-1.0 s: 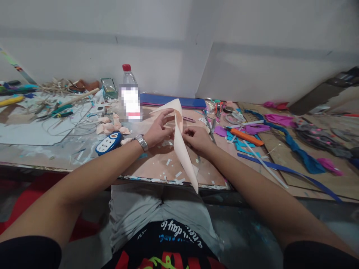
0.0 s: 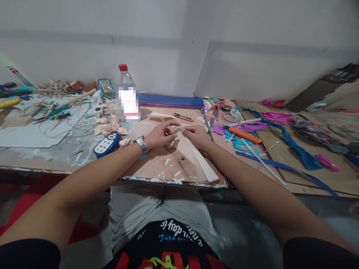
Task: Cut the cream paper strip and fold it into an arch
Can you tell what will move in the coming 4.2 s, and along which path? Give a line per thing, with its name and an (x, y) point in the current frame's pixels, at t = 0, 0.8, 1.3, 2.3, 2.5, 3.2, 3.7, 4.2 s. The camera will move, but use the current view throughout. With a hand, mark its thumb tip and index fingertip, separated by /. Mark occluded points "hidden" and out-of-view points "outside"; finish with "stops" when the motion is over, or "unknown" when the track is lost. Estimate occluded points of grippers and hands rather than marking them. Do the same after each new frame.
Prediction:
left hand: (178, 137)/(180, 126) (179, 131)/(173, 138) (180, 132)/(172, 138) (183, 141)/(175, 145) (182, 143)/(175, 145) (183, 140)/(175, 143) stops

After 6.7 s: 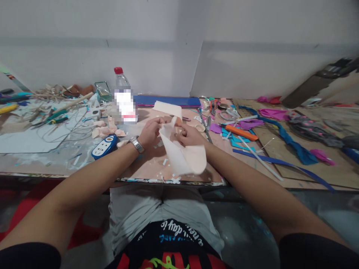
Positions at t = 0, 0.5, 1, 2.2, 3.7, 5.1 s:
cream paper strip: (173, 139) (173, 138) (177, 136) (180, 138) (173, 132) (177, 142)
left hand: (164, 128)/(162, 130) (162, 128)/(162, 128) (161, 123)/(158, 127) (176, 133)/(183, 127) unknown
right hand: (175, 135)/(174, 125) (178, 131)/(188, 114) (181, 127)/(180, 130) unknown

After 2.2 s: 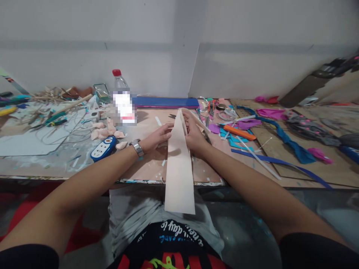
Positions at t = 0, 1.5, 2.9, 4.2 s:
cream paper strip: (178, 138) (171, 132) (176, 142) (177, 139)

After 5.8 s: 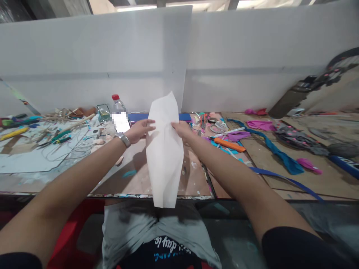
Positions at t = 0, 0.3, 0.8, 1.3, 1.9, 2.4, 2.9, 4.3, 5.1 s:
cream paper strip: (164, 138) (163, 141) (160, 142) (160, 144) (159, 143) (156, 145) (157, 145) (155, 146) (154, 146)
pink thread snips: (174, 133) (174, 133) (174, 133) (182, 132) (174, 182) (163, 220) (160, 211) (158, 214) (156, 213)
right hand: (171, 123)/(169, 125) (172, 124)/(171, 127) (175, 135)/(175, 134) (179, 134)/(181, 139) (170, 185)/(166, 178) (164, 221)/(157, 212) (161, 203)/(160, 212) (160, 210)/(154, 206) (157, 210)/(150, 206)

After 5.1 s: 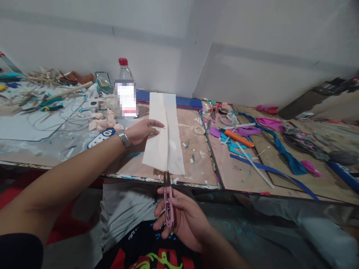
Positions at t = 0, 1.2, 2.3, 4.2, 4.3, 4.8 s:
pink thread snips: (168, 200) (167, 194) (167, 195) (174, 190) (175, 192) (178, 190)
left hand: (160, 134)/(164, 127) (161, 135)/(164, 128) (161, 135)/(164, 129) (161, 144)/(162, 137) (160, 153)/(162, 146) (163, 166)/(162, 159)
right hand: (169, 196)/(158, 191) (167, 190)/(161, 187) (167, 190)/(161, 187) (173, 186)/(167, 183) (174, 187)/(168, 184) (181, 178)/(167, 184)

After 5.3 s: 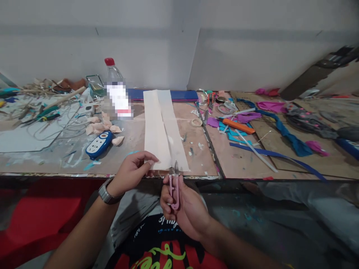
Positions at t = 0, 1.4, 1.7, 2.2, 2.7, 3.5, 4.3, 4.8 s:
left hand: (154, 161)/(157, 162) (153, 167)/(160, 170) (153, 166)/(160, 171) (151, 167)/(159, 172) (149, 167)/(155, 172) (158, 163)/(159, 160) (157, 165)/(159, 166) (157, 167)/(160, 167)
right hand: (178, 173)/(164, 182) (172, 178)/(166, 187) (171, 177)/(166, 186) (170, 178)/(167, 187) (172, 175)/(166, 183) (172, 171)/(163, 181) stops

